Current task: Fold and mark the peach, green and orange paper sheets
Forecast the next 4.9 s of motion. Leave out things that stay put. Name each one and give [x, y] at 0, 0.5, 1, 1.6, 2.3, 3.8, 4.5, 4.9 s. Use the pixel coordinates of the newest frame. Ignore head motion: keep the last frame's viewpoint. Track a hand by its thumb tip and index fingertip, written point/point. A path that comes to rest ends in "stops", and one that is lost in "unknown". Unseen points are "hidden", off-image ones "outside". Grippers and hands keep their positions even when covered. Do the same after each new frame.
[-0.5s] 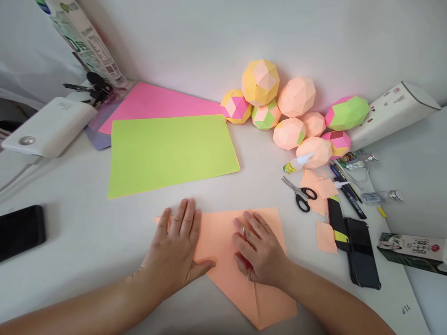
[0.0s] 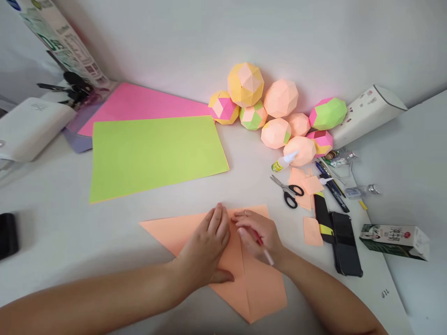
folded peach paper sheet: [229, 251] [232, 251] [231, 251] [231, 251] [231, 250] [222, 218] stops
thin red pen: [261, 244] [263, 203] [257, 211] [257, 211] [259, 210] [237, 256] [275, 285] [276, 294]
left hand: [235, 276]/[229, 221] [235, 276]/[235, 222] [236, 275]/[238, 224] unknown
right hand: [241, 231]/[234, 230] [253, 189]/[241, 198] [239, 207]/[248, 211] [238, 208]/[247, 212] [239, 206]/[247, 210] [244, 247]/[232, 241] [257, 263]/[248, 265] [262, 274]/[241, 281]

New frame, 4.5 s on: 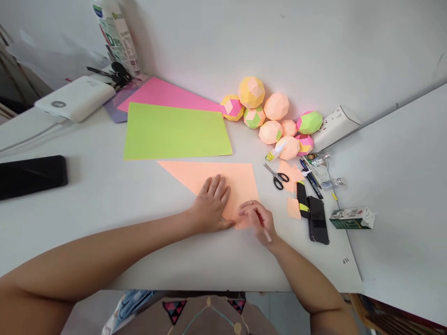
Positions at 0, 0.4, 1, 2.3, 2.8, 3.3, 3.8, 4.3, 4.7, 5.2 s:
thin red pen: [263, 226] [263, 230] [253, 241] [253, 240] [253, 240] [253, 240] [260, 222] [253, 229] stops
left hand: [235, 223]/[228, 188] [231, 224]/[229, 191] [231, 227]/[227, 191] [231, 227]/[228, 191] [231, 227]/[228, 191] [231, 227]/[228, 191] [231, 226]/[229, 191] [229, 194]/[225, 186] [221, 181]/[222, 168] [225, 187]/[224, 171]
right hand: [250, 211]/[243, 216] [254, 216]/[238, 226] [238, 233]/[243, 239] [238, 232]/[244, 237] [238, 232]/[244, 237] [238, 232]/[244, 237] [249, 212]/[248, 213] [246, 214]/[239, 212] [247, 215]/[239, 214] [248, 213]/[242, 214]

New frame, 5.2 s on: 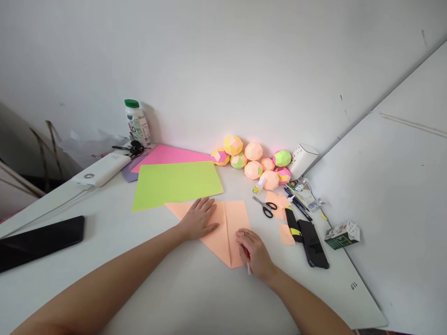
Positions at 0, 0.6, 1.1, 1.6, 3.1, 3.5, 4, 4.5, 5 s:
folded peach paper sheet: [220, 225] [220, 227] [224, 237] [223, 237] [219, 243] [219, 242] [216, 245] [205, 254] [200, 251]
thin red pen: [247, 258] [248, 260] [267, 229] [278, 211] hidden [286, 207] [241, 229] [249, 250] [245, 247]
small peach paper template: [284, 202] [284, 202] hidden hidden hidden [287, 195] [238, 225] [235, 229] [232, 232]
left hand: [217, 222]/[216, 207] [218, 223]/[213, 207] [220, 232]/[219, 212] [220, 232]/[219, 213] [216, 237]/[217, 218] [216, 237]/[216, 218] [212, 240]/[213, 219] [228, 258]/[233, 232] [226, 259]/[229, 235]
right hand: [240, 243]/[234, 245] [240, 244]/[233, 246] [278, 212]/[277, 205] [280, 212]/[276, 211] unknown

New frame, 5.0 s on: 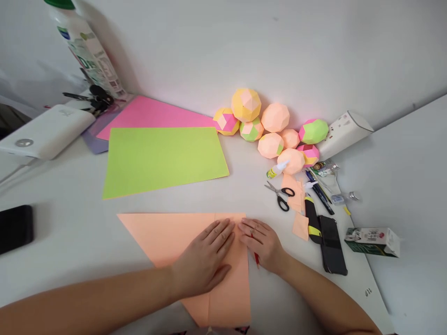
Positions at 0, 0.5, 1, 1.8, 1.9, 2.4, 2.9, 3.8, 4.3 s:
thin red pen: [256, 258] [259, 257] [262, 247] [263, 242] stops
right hand: [247, 238]/[238, 238] [249, 240]/[240, 239] [251, 234]/[244, 235] [250, 228]/[244, 229] stops

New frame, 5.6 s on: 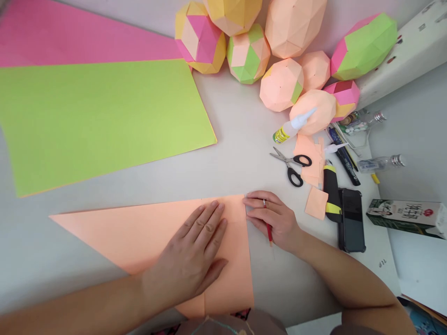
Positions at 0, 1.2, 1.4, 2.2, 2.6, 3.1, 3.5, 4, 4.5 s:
folded peach paper sheet: [179, 248] [183, 249] [184, 244] [183, 243] [182, 243] [182, 243] [181, 243] [185, 242] [189, 248]
thin red pen: [270, 234] [246, 204] [243, 203] [237, 197] [236, 197] [235, 197] [236, 198] [247, 181] [257, 181]
right hand: [252, 215]/[246, 218] [217, 185]/[206, 198] [210, 193]/[216, 197] [207, 196]/[220, 201] [207, 196]/[220, 200] [206, 196]/[219, 201] [206, 196]/[219, 202] [222, 170]/[233, 174] [232, 167]/[229, 168]

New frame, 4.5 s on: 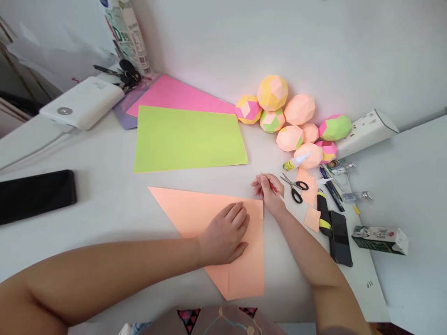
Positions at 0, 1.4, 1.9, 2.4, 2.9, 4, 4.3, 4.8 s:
folded peach paper sheet: [220, 234] [223, 209] stops
thin red pen: [275, 189] [270, 248] [277, 255] [270, 243] [268, 243] [270, 244] [269, 243] hidden
small peach paper template: [255, 209] [252, 221] [252, 234] [252, 227] [254, 248] [254, 252] stops
left hand: [247, 243]/[248, 218] [241, 233]/[246, 230] [236, 238]/[242, 234] [237, 243]/[249, 233] [238, 277]/[253, 260] [240, 282]/[255, 260] [239, 285]/[250, 263] [240, 284]/[250, 262]
right hand: [261, 178]/[256, 180] [259, 235]/[252, 233] [262, 245]/[259, 245] [268, 229]/[259, 233] [262, 231]/[258, 234] [257, 247]/[256, 232] [257, 247]/[256, 233] unknown

